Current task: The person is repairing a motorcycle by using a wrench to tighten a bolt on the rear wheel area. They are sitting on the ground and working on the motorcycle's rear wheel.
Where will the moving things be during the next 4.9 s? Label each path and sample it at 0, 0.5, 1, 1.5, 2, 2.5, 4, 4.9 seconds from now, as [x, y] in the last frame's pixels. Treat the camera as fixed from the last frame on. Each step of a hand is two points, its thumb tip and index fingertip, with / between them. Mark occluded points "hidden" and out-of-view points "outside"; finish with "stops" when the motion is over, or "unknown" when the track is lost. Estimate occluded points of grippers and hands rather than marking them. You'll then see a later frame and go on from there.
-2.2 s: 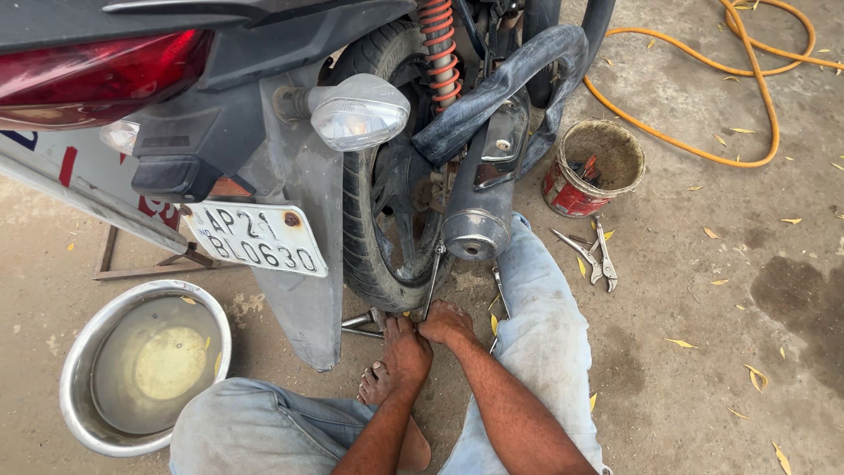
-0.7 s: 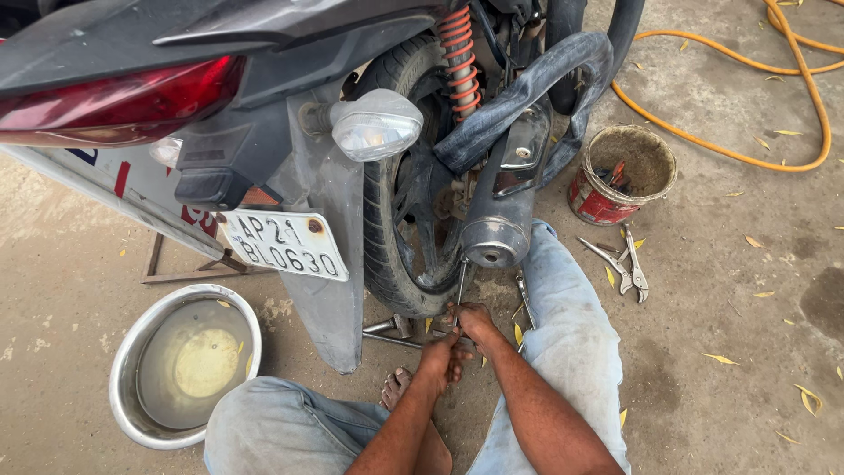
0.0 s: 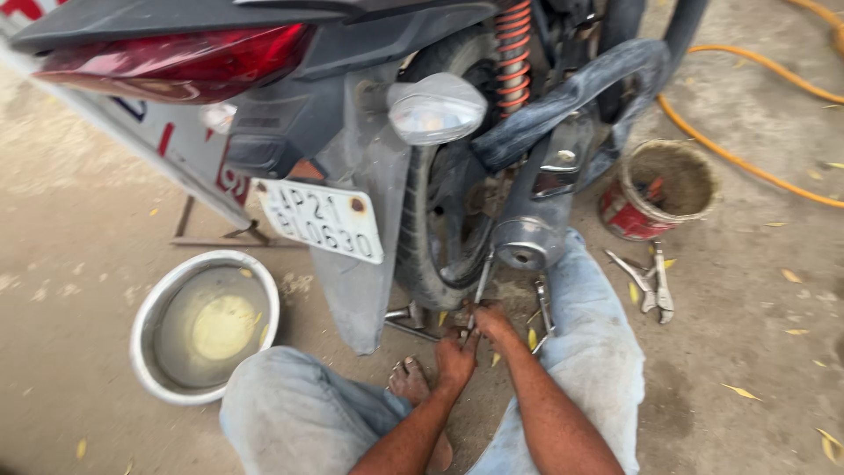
left hand: [480, 331]/[471, 334] [455, 313]/[471, 333] [471, 343]/[458, 320] [443, 311]/[459, 325] [467, 326]/[466, 331] [467, 339]/[458, 326] [471, 345]/[464, 328] [457, 319]/[472, 331]
right hand: [463, 302]/[464, 314] [467, 296]/[462, 309] [465, 297]/[463, 311] [461, 300]/[460, 310] [467, 301]/[468, 308] [465, 304]/[473, 307] [473, 327]/[489, 327] [467, 301]/[465, 311]

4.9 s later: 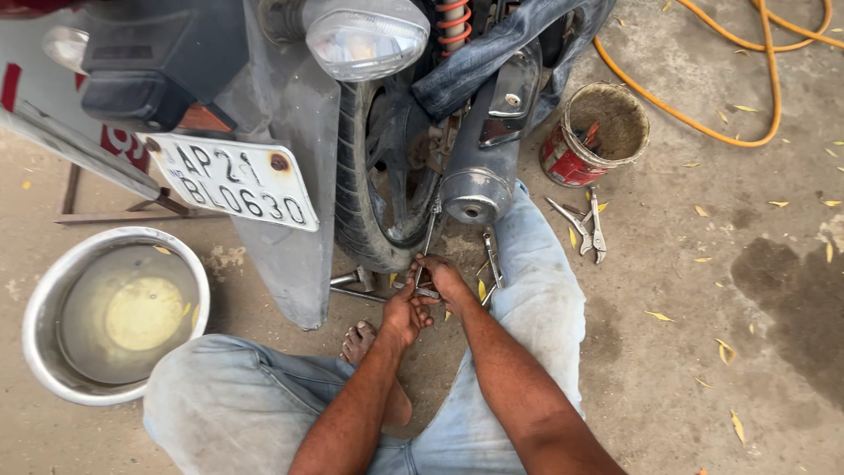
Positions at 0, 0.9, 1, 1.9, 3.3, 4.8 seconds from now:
left hand: [409, 276]/[425, 287] [421, 280]/[429, 293] [416, 279]/[425, 293] [434, 305]/[417, 287] [420, 301]/[398, 281] [416, 303]/[398, 285]
right hand: [418, 257]/[417, 268] [413, 255]/[423, 268] [414, 260]/[426, 268] [422, 271]/[436, 271] [409, 271]/[427, 272] [410, 273]/[430, 276]

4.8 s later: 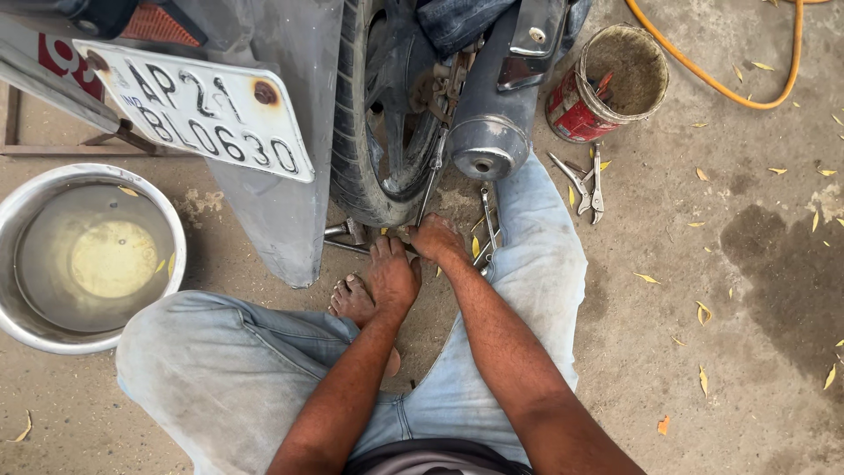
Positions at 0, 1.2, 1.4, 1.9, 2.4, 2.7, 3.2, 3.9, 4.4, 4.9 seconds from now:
left hand: [414, 261]/[395, 241] [401, 217]/[413, 243] [403, 221]/[412, 243] [423, 249]/[403, 232] [418, 229]/[423, 240] [408, 223]/[407, 232] [417, 251]/[404, 236] [427, 238]/[424, 238] [413, 228]/[429, 241] [402, 228]/[403, 242]
right hand: [408, 229]/[428, 233] [405, 217]/[401, 225] [404, 216]/[397, 226] [407, 216]/[402, 229] [411, 222]/[416, 234] [407, 222]/[422, 235] [408, 225]/[429, 221] stops

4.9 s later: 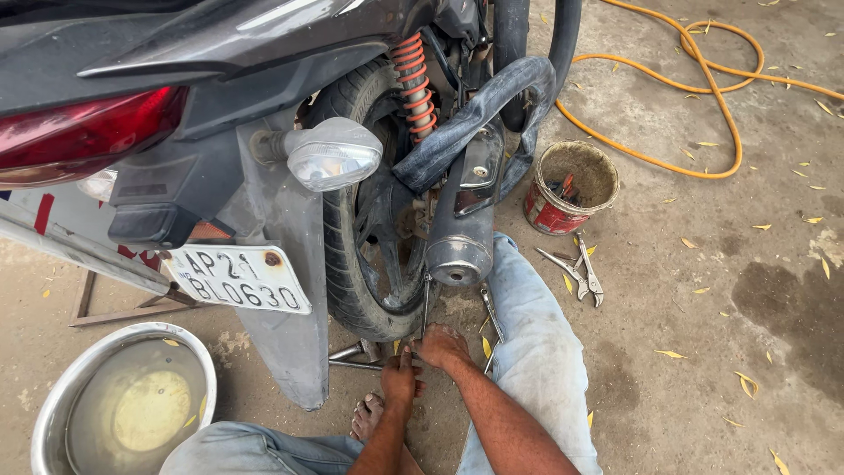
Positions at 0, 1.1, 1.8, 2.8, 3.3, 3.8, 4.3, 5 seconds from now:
left hand: [407, 347]/[411, 360] [433, 352]/[426, 346] [416, 356]/[419, 360] [412, 345]/[410, 354] [429, 371]/[413, 359] [432, 365]/[414, 354] [424, 352]/[428, 352] [406, 339]/[390, 336]
right hand: [411, 343]/[430, 336] [414, 340]/[418, 339] [408, 345]/[418, 354] [415, 348]/[433, 359] [411, 335]/[430, 350] [412, 340]/[427, 348] [417, 335]/[432, 343] [407, 334]/[425, 344]

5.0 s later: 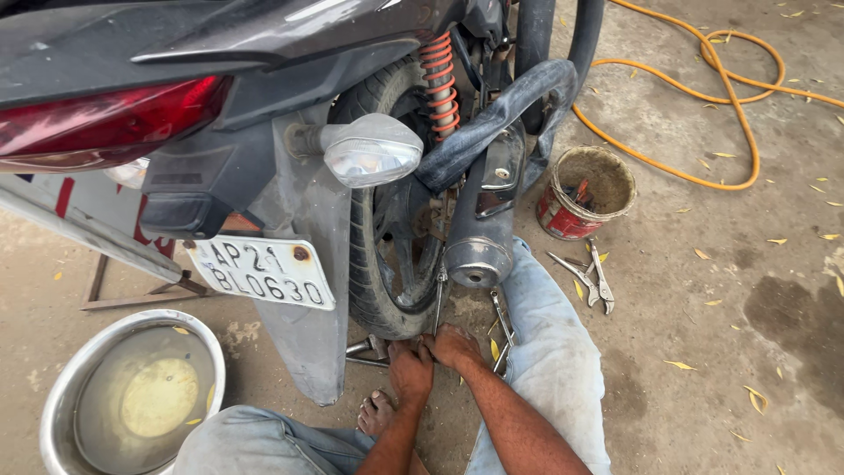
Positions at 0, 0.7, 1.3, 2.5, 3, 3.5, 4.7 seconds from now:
left hand: [422, 341]/[405, 337] [453, 367]/[425, 340] [437, 350]/[441, 349] [431, 347]/[436, 345] [417, 344]/[409, 341] [443, 364]/[424, 348] [422, 358]/[412, 353]

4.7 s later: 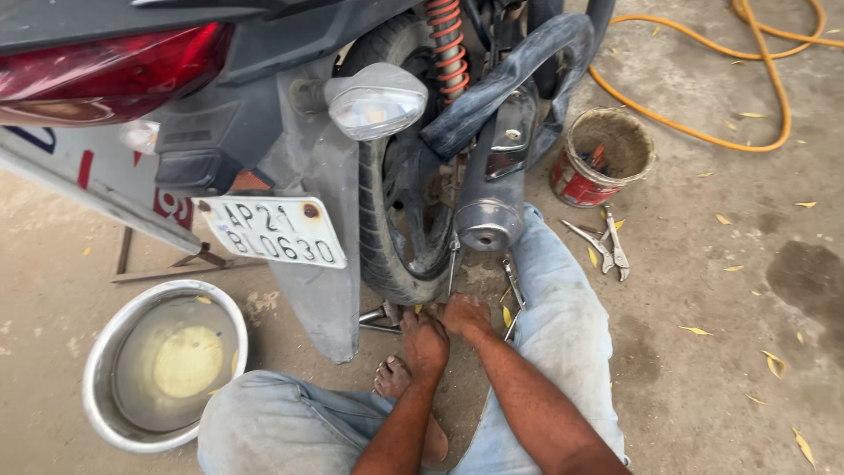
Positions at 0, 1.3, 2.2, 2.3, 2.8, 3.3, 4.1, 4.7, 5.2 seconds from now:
left hand: [434, 316]/[425, 312] [456, 326]/[448, 327] [442, 338]/[439, 335] [440, 342]/[437, 339] [436, 345]/[434, 342] [447, 337]/[450, 326] [430, 312]/[438, 314] [431, 318]/[426, 305] [452, 315]/[455, 311]
right hand: [434, 307]/[452, 307] [459, 274]/[470, 278] [461, 275]/[459, 292] [454, 293]/[450, 309] [449, 283]/[443, 306] [454, 275]/[451, 287] [443, 299]/[459, 318] [432, 311]/[445, 317] [454, 293]/[463, 302]

